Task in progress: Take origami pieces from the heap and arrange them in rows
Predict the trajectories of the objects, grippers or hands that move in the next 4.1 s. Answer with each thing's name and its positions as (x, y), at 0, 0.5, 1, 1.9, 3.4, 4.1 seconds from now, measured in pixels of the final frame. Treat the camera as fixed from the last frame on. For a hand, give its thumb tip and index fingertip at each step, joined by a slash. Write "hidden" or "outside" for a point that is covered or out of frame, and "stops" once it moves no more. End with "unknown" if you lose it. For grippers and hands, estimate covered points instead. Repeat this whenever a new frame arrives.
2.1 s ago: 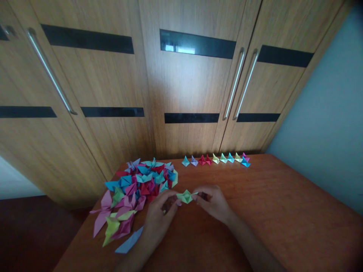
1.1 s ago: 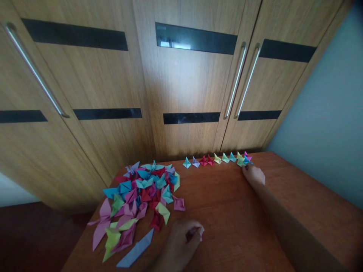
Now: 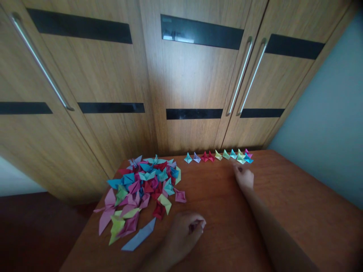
pink origami boat: (180, 196) (180, 196) (179, 192) (189, 193) (236, 160) (233, 160)
left hand: (203, 222)/(205, 230) (197, 218)/(199, 219) (187, 207)/(187, 196) (180, 199)/(185, 198) (202, 206)/(206, 205) (203, 208)/(208, 208)
right hand: (235, 165)/(234, 169) (208, 175)/(211, 183) (206, 177)/(210, 184) (201, 188)/(198, 187) (238, 161)/(239, 161) (236, 163)/(238, 164)

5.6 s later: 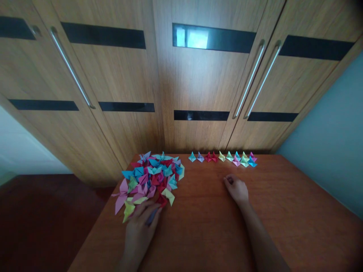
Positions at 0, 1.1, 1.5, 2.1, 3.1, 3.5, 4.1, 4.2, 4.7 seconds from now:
red origami boat: (162, 202) (203, 189) (206, 191) (230, 166) (229, 162) stops
yellow origami boat: (168, 196) (168, 196) (168, 196) (168, 196) (168, 196) (168, 196) (171, 198) (171, 198) (170, 203)
left hand: (160, 209)/(161, 206) (197, 188)/(200, 184) (199, 195)/(200, 194) (201, 198)/(203, 202) (201, 198)/(203, 202) (200, 200)/(205, 201) (161, 200)/(173, 191) (162, 201)/(174, 193) (164, 202)/(172, 198)
right hand: (226, 179)/(226, 180) (207, 188)/(206, 188) (212, 188)/(211, 187) (232, 169)/(235, 170) (231, 169)/(232, 171) (212, 183)/(212, 185) stops

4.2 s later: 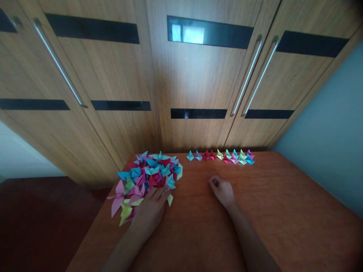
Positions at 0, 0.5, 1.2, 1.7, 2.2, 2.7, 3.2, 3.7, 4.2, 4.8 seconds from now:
yellow origami boat: (169, 199) (168, 204) (176, 196) (191, 191) (196, 193) (197, 189) (200, 192) (202, 194) (215, 170) (220, 159)
left hand: (160, 202)/(172, 193) (162, 203)/(170, 199) (174, 195)/(177, 196) (191, 190)/(192, 186) (195, 191)/(195, 185) (189, 193)/(193, 191) (195, 198)/(198, 195) (199, 200)/(203, 200) (217, 175)/(220, 176) (221, 164)/(223, 164)
right hand: (211, 181)/(211, 184) (211, 182)/(210, 183) (211, 181)/(209, 183) (199, 194)/(195, 188) (200, 190)/(198, 191) (204, 186)/(202, 186) (205, 187)/(202, 188) (204, 188)/(201, 187) (228, 172)/(226, 172) (224, 174)/(221, 174)

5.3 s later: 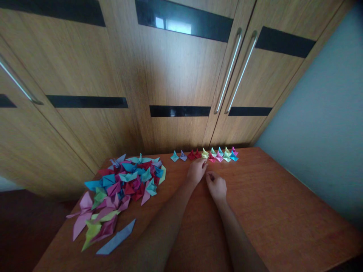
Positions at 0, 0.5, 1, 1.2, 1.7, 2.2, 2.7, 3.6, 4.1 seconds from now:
light blue origami boat: (151, 188) (151, 188) (151, 188) (150, 186) (155, 199) (154, 193) (157, 193) (180, 203) (188, 194)
left hand: (206, 165)/(209, 161) (189, 206)/(196, 200) (155, 197)/(156, 192) (152, 198)/(155, 196) (152, 200)/(156, 200) (142, 200)/(150, 189) (151, 202)/(155, 193) (172, 211)/(176, 209) (181, 200)/(183, 198)
right hand: (209, 176)/(206, 175) (192, 186)/(188, 188) (188, 191)/(185, 193) (188, 190)/(185, 193) (188, 190)/(185, 193) (188, 190)/(185, 193) (188, 190)/(185, 193) (183, 194)/(181, 194) (193, 182)/(190, 186)

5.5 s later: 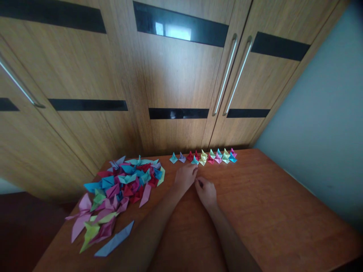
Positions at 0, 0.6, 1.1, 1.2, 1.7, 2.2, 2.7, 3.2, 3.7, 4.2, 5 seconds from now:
red origami boat: (136, 196) (137, 197) (137, 197) (137, 197) (174, 198) (179, 203) (186, 176) (188, 161) stops
left hand: (196, 170)/(198, 168) (138, 198)/(143, 196) (129, 202)/(133, 203) (129, 201)/(134, 200) (166, 199)/(171, 199) (173, 207)/(176, 205) (185, 179)/(188, 178) (188, 167)/(190, 166) (189, 166)/(191, 164) (186, 189)/(191, 184) (147, 196)/(150, 193)
right hand: (197, 180)/(195, 184) (191, 187)/(187, 190) (191, 188)/(187, 190) (190, 187)/(187, 190) (178, 199)/(177, 196) (184, 191)/(183, 199) (196, 183)/(192, 184) (195, 184)/(191, 184) stops

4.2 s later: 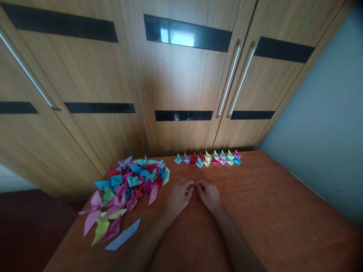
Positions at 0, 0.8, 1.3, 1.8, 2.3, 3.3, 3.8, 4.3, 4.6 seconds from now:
red origami boat: (158, 182) (158, 182) (159, 183) (175, 201) (179, 199) (178, 199) (183, 199) (183, 190) (183, 174)
left hand: (191, 189)/(196, 184) (153, 195)/(156, 191) (157, 188)/(159, 188) (167, 197)/(168, 194) (173, 205)/(179, 195) (171, 195)/(173, 193) (177, 202)/(177, 197) (181, 193)/(181, 194) (183, 175)/(185, 175)
right hand: (199, 185)/(195, 185) (199, 186)/(195, 187) (198, 187)/(194, 188) (192, 190)/(188, 191) (188, 201)/(182, 189) (185, 194)/(183, 197) (188, 191)/(185, 195) (194, 183)/(192, 183) (195, 184)/(193, 184)

